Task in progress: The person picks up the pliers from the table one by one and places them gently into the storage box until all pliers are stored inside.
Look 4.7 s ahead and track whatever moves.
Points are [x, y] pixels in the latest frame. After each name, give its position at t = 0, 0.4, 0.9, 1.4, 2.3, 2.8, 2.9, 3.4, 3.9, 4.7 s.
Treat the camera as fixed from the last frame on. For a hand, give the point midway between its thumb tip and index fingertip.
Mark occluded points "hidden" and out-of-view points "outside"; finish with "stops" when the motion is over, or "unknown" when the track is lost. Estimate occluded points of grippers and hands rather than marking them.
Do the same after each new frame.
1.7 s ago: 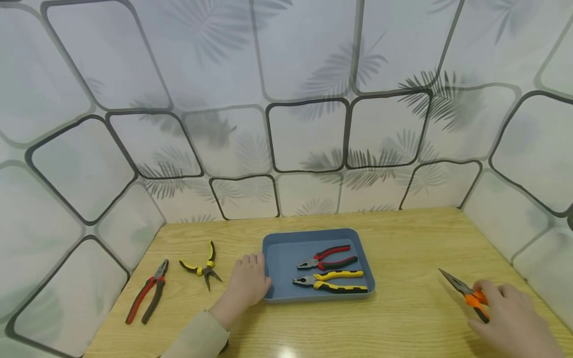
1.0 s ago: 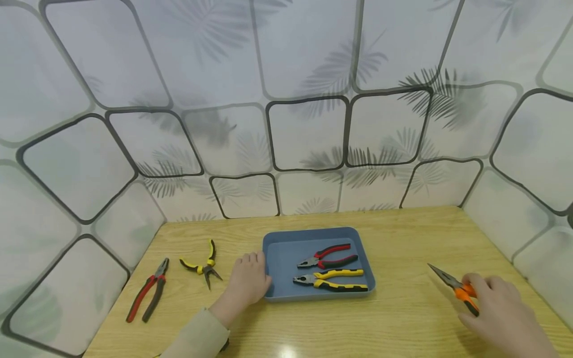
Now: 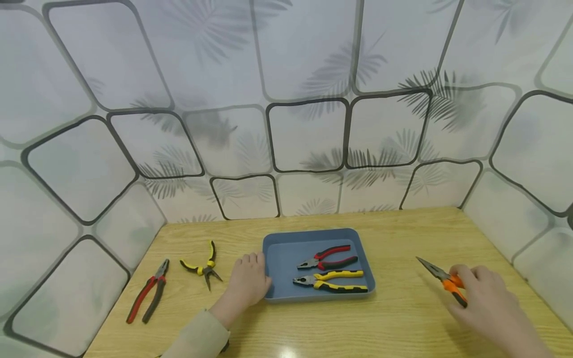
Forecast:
orange-handled needle-nose pliers: [449, 280] [443, 278] [439, 277] [435, 272] [422, 270] [414, 268] [412, 266] [406, 264] [401, 262] [390, 257]
right hand: [448, 287] [441, 285] [439, 285] [435, 281] [424, 276] [416, 274] [414, 274] [407, 271] [404, 268] [392, 263]

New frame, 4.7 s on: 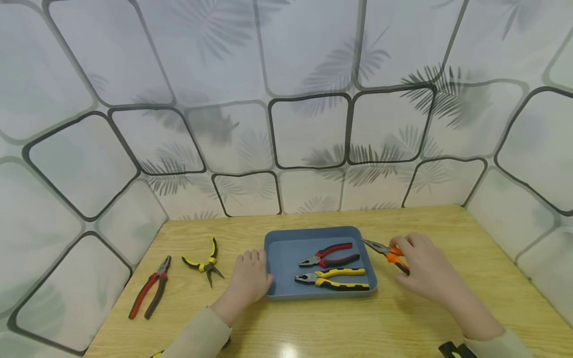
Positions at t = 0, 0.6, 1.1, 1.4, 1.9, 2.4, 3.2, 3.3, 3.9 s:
orange-handled needle-nose pliers: [393, 254] [381, 252] [371, 252] [365, 253] [357, 254] [349, 252] [338, 251] [338, 251] [333, 251]
right hand: [394, 260] [384, 257] [373, 258] [366, 257] [359, 258] [352, 256] [341, 253] [340, 253] [335, 252]

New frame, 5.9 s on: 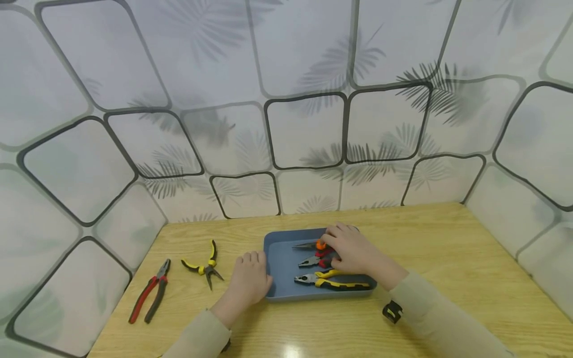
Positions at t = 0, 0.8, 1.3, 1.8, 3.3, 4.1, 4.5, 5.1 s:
right hand: [327, 249] [334, 249] [343, 248] [351, 248] [363, 249] stops

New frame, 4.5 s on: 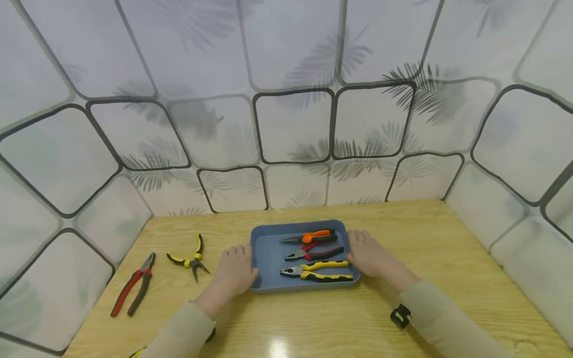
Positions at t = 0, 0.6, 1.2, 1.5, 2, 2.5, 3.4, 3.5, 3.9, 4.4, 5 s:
left hand: [252, 259] [250, 260] [248, 260] [241, 263] [231, 262] [218, 259] [195, 257] stops

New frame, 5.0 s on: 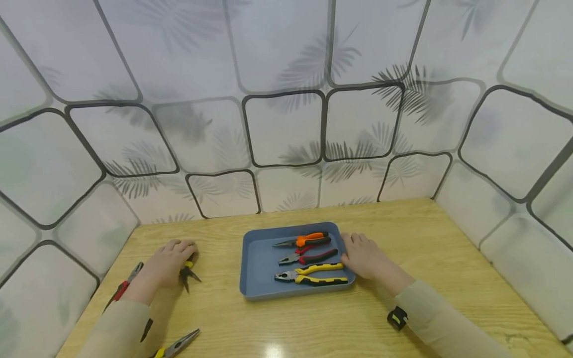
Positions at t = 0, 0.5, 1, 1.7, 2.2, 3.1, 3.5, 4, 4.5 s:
small yellow and black needle-nose pliers: [185, 268] [189, 268] [191, 266] [193, 263] [194, 261] [199, 260] [206, 257] [212, 260] [220, 263]
left hand: [188, 263] [188, 267] [192, 268] [193, 263] [194, 265] [202, 261] [207, 261] [213, 263] [222, 261]

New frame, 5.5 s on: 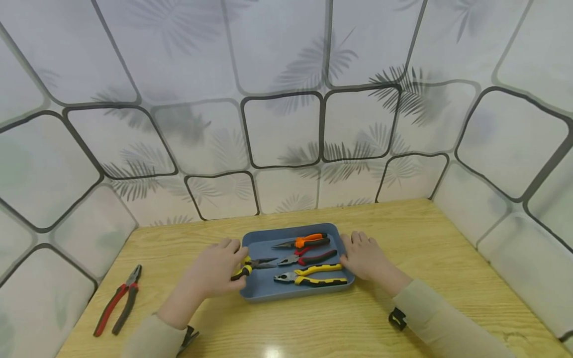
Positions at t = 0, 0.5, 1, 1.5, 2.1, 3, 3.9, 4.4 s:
small yellow and black needle-nose pliers: [249, 266] [260, 265] [269, 265] [275, 266] [280, 268] stops
left hand: [245, 268] [255, 269] [265, 269] [272, 269] [276, 271] stops

